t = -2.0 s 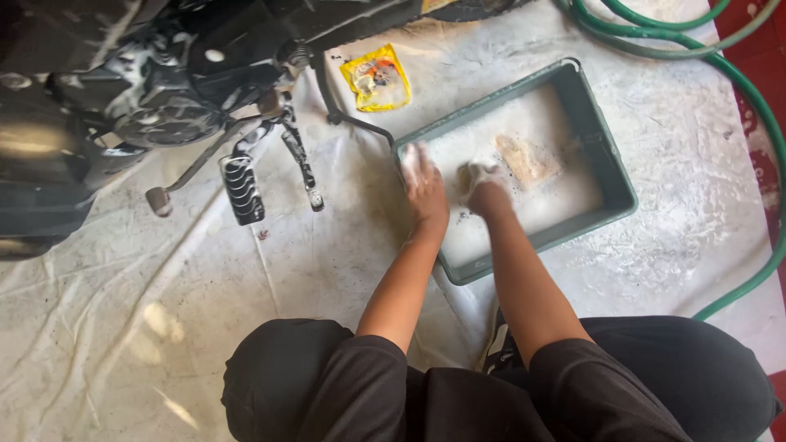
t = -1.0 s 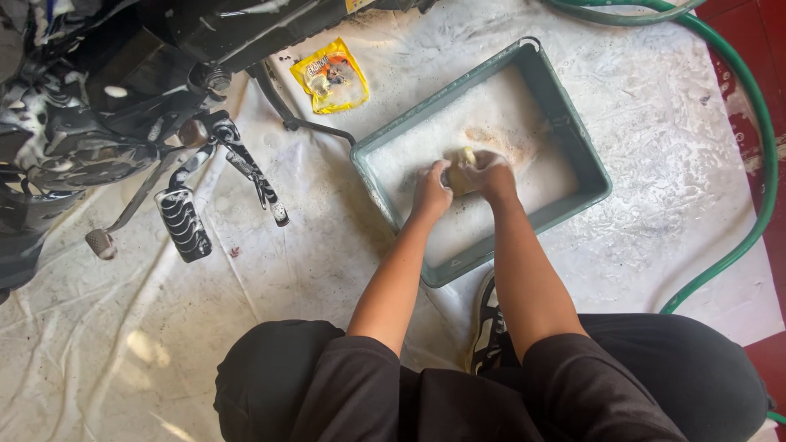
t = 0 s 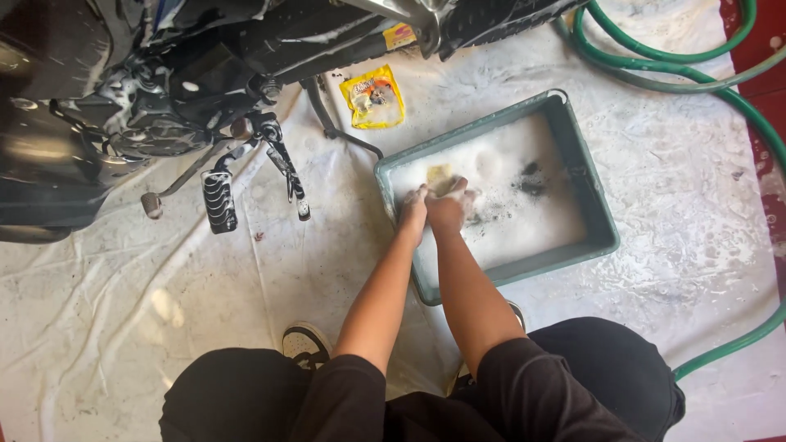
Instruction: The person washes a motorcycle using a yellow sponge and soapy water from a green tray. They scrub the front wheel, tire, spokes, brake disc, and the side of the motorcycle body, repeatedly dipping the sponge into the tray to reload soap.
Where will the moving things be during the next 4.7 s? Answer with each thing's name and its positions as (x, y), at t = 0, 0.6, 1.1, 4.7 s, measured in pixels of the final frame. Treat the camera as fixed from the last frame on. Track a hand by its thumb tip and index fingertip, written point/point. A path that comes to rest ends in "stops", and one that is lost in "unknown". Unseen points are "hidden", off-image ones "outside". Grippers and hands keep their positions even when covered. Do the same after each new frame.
yellow sponge: (440, 178) (428, 193) (353, 167) outside
left hand: (424, 198)/(429, 188) (384, 190)/(378, 186) (185, 270)/(192, 251) outside
right hand: (426, 185)/(456, 179) (417, 214)/(422, 219) (343, 190)/(358, 160) outside

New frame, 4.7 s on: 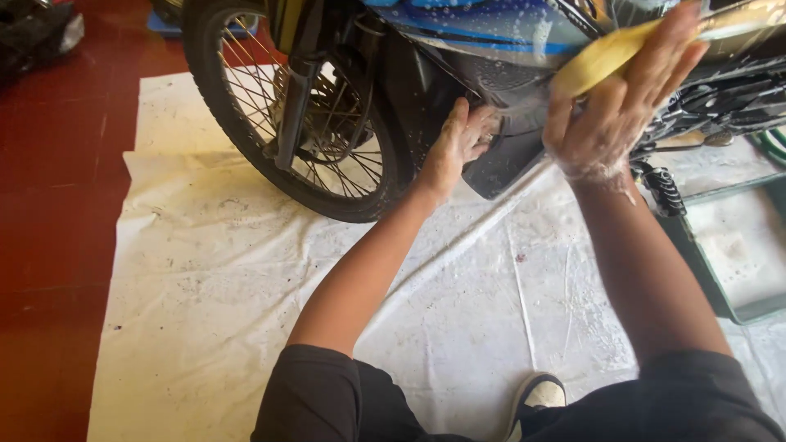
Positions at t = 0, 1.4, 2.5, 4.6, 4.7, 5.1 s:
yellow sponge: (607, 58) (442, 85) (454, 183) (407, 146) (399, 147) (366, 160)
left hand: (454, 108)/(494, 107) (395, 132)/(394, 121) (400, 142)/(408, 170) (282, 93)/(238, 64) (285, 104)/(238, 76) (282, 137)/(248, 103)
right hand: (548, 79)/(564, 59) (431, 110)/(434, 77) (439, 185)/(451, 164) (389, 154)/(396, 147) (385, 153)/(382, 155) (361, 167)/(360, 154)

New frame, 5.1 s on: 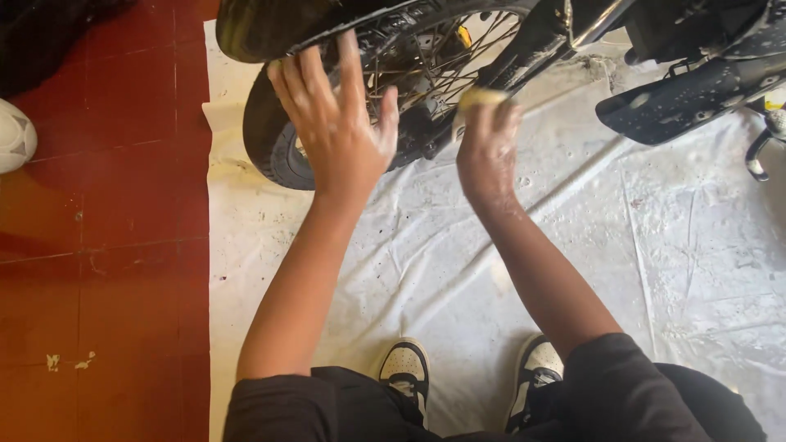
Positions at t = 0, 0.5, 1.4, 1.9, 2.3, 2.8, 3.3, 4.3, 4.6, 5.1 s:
yellow sponge: (484, 102) (434, 127) (440, 134) (503, 59) (460, 137) (532, 61) (575, 52) (467, 133) (450, 151) (446, 145)
left hand: (391, 85)/(353, 44) (488, 219)/(528, 207) (496, 217)/(493, 216) (426, 161)/(409, 128) (452, 111)/(459, 88) (458, 129)/(465, 82) (472, 111)/(461, 93) (433, 140)/(437, 127) (436, 146)/(443, 128) (423, 148)/(440, 122)
right hand: (477, 110)/(477, 94) (454, 145)/(446, 139) (458, 158)/(450, 150) (495, 64)/(518, 46) (476, 131)/(462, 123) (524, 67)/(523, 70) (567, 45)/(589, 25) (476, 132)/(482, 111) (465, 153)/(467, 147) (432, 153)/(447, 132)

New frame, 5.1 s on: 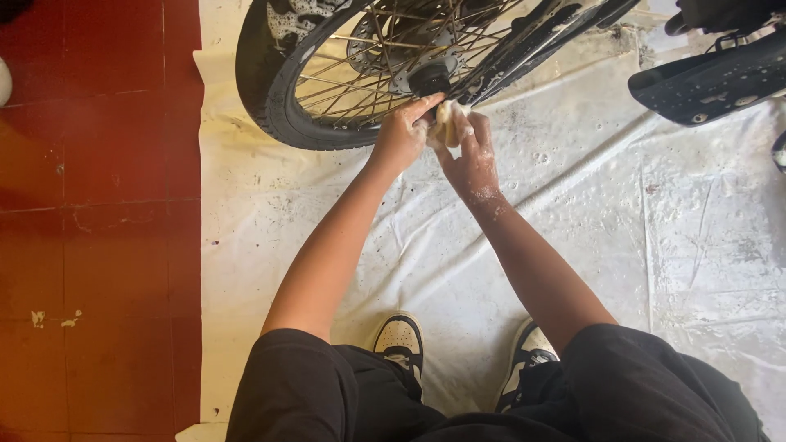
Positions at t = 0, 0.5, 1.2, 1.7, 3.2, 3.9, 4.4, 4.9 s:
yellow sponge: (450, 122) (442, 105) (448, 112) (496, 71) outside outside outside outside
left hand: (424, 124)/(445, 95) (424, 130)/(435, 95) (423, 128)/(430, 105) (465, 102)/(471, 61) outside outside outside (327, 44)/(331, 40)
right hand: (434, 129)/(452, 108) (448, 117)/(443, 102) (461, 119)/(461, 101) (497, 81)/(506, 54) outside outside outside (296, 0)/outside

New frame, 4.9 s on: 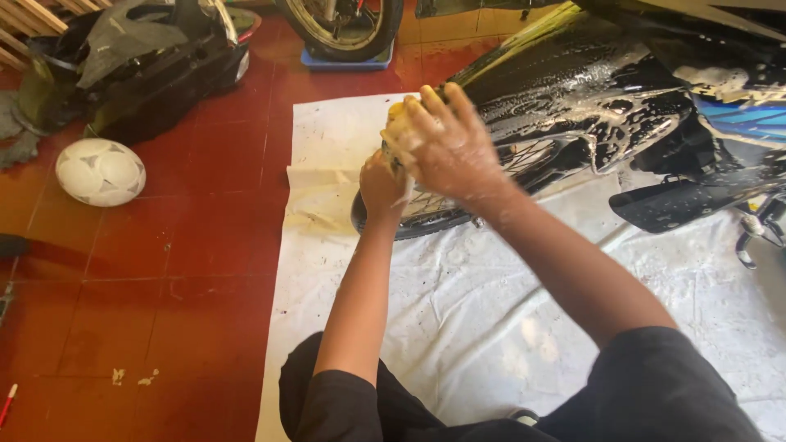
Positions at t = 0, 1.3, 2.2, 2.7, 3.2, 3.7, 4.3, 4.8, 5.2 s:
yellow sponge: (405, 123) (594, 101) (537, 70) (538, 75) (540, 75) (618, 101) (570, 83) (604, 84) (574, 83)
left hand: (401, 159)/(401, 158) (474, 139)/(434, 103) (579, 193)/(589, 182) (579, 220)/(593, 206) (581, 218)/(594, 205) (542, 119)/(539, 111) (555, 77)/(491, 14) (556, 76)/(501, 15) (465, 73)/(423, 70)
right hand: (407, 135)/(402, 124) (603, 105)/(582, 101) (529, 81)/(530, 71) (533, 89)/(530, 74) (528, 103)/(534, 76) (583, 111)/(594, 93) (552, 105)/(570, 87) (573, 103)/(604, 72) (549, 108)/(572, 79)

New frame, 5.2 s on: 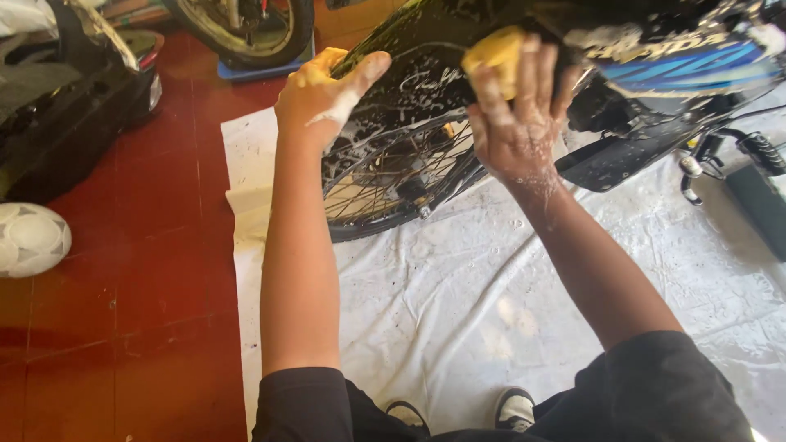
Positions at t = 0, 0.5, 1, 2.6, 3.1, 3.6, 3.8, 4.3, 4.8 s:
yellow sponge: (496, 59) (474, 29) (344, 71) (441, 42) (423, 58) (425, 51) (425, 55) (424, 68) (447, 77)
motorcycle front wheel with black fender: (405, 141) (404, 148) (373, 149) (414, 176) (402, 172) (403, 172) (407, 174) (409, 168) (412, 166)
left hand: (382, 63)/(343, 63) (343, 158)/(331, 163) (368, 164)/(340, 154) (420, 242)/(393, 218) (413, 240)/(391, 225) (417, 240)/(392, 222) (420, 239)/(394, 221) (422, 241)/(393, 217) (401, 244)/(385, 215)
right hand: (478, 87)/(493, 55) (445, 46)/(441, 37) (343, 78)/(340, 75) (433, 49)/(451, 53) (420, 67)/(438, 60) (429, 69)/(441, 74) (427, 47)/(425, 49) (421, 77)/(412, 98) (427, 102)/(439, 78)

